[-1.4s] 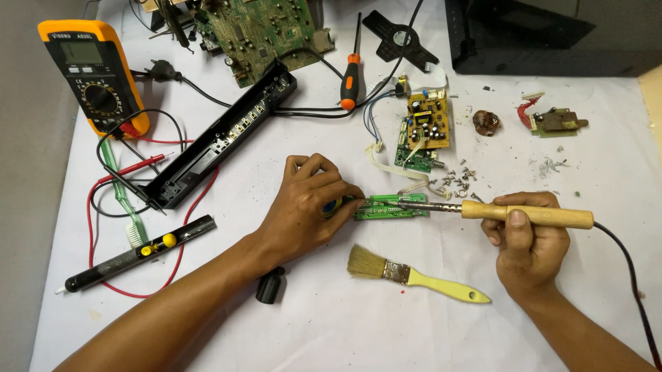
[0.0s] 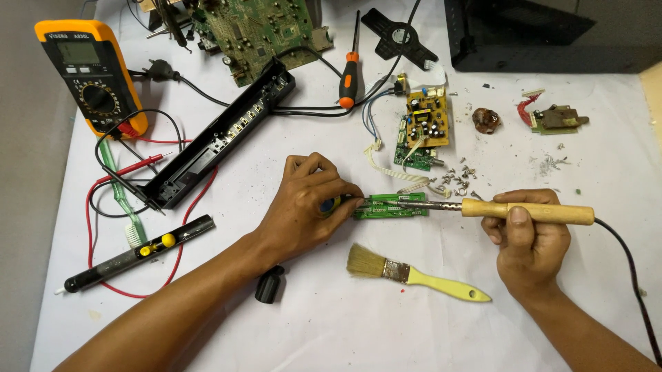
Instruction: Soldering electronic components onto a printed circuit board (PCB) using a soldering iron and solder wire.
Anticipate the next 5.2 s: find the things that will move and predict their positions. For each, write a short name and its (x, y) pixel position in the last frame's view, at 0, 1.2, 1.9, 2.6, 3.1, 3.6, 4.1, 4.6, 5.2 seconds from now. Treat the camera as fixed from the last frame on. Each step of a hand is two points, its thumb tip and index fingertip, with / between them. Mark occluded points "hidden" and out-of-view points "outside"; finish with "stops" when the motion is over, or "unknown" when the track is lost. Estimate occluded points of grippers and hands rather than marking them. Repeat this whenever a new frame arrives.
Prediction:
soldering iron with wooden handle: (484, 209) (607, 186) (576, 159) (596, 163) (524, 211) (491, 212) (485, 210) stops
right hand: (518, 206)/(503, 205) outside/(628, 194) (597, 165)/(602, 159) (634, 180)/(621, 166) (566, 207)/(543, 209) (526, 210)/(512, 206) (519, 209)/(506, 206) stops

